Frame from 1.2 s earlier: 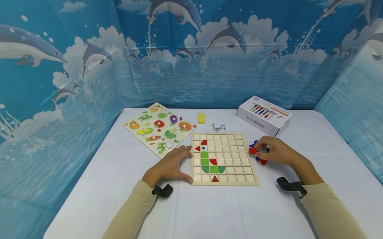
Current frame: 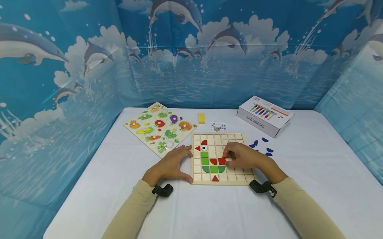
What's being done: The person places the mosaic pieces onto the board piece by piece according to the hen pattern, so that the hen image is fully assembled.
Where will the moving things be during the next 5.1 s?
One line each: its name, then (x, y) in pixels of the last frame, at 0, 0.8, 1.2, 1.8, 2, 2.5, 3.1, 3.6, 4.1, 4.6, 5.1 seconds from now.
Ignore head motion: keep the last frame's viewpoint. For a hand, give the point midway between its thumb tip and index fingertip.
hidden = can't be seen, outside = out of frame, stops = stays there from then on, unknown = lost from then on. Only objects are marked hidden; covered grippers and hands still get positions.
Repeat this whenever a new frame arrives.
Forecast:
right hand: (231, 161) (231, 162) (230, 163) (230, 162) (230, 162) (230, 162) (230, 162) (230, 162) (237, 156) (267, 160) (272, 163)

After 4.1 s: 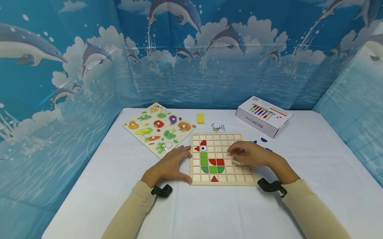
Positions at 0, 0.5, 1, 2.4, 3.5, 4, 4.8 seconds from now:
red quarter-circle mosaic piece: hidden (262, 161) (263, 162) (262, 165) (260, 164) (260, 164) (244, 157)
right hand: (236, 156) (266, 160) (271, 163) (268, 165) (265, 166) (265, 165) (249, 160)

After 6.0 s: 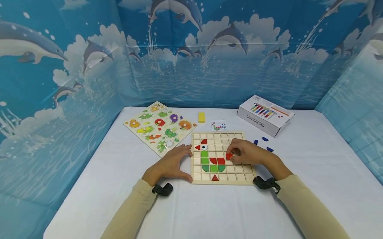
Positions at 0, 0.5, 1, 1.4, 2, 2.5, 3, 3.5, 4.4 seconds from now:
right hand: (235, 158) (235, 160) (235, 161) (235, 162) (234, 161) (235, 161) (235, 161) (235, 161) (251, 144)

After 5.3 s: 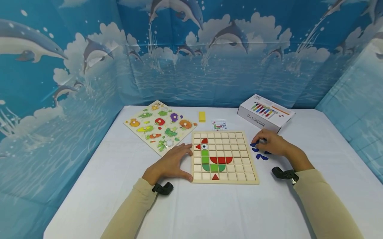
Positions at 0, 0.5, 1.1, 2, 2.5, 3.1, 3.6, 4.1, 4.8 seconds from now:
blue half-round mosaic piece: (253, 145) (252, 144) (252, 144) (229, 150) (228, 153) stops
right hand: (261, 146) (260, 146) (260, 145) (237, 150) (235, 153) stops

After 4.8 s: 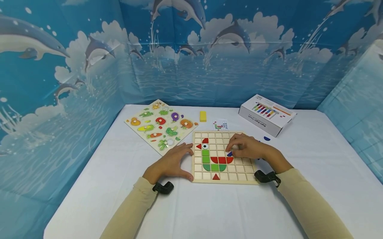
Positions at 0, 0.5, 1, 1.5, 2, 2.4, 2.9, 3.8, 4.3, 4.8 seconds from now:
blue half-round mosaic piece: (256, 150) (256, 150) (256, 150) (254, 148) (254, 147) (255, 146) (253, 144) (235, 146) stops
right hand: (235, 153) (250, 142) (261, 149) (262, 149) (262, 148) (261, 148) (260, 145) (242, 146) stops

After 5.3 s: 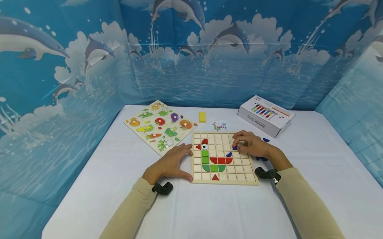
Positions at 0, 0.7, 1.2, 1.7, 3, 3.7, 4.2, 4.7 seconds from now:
right hand: (242, 148) (242, 149) (242, 148) (242, 148) (264, 144) (265, 145) stops

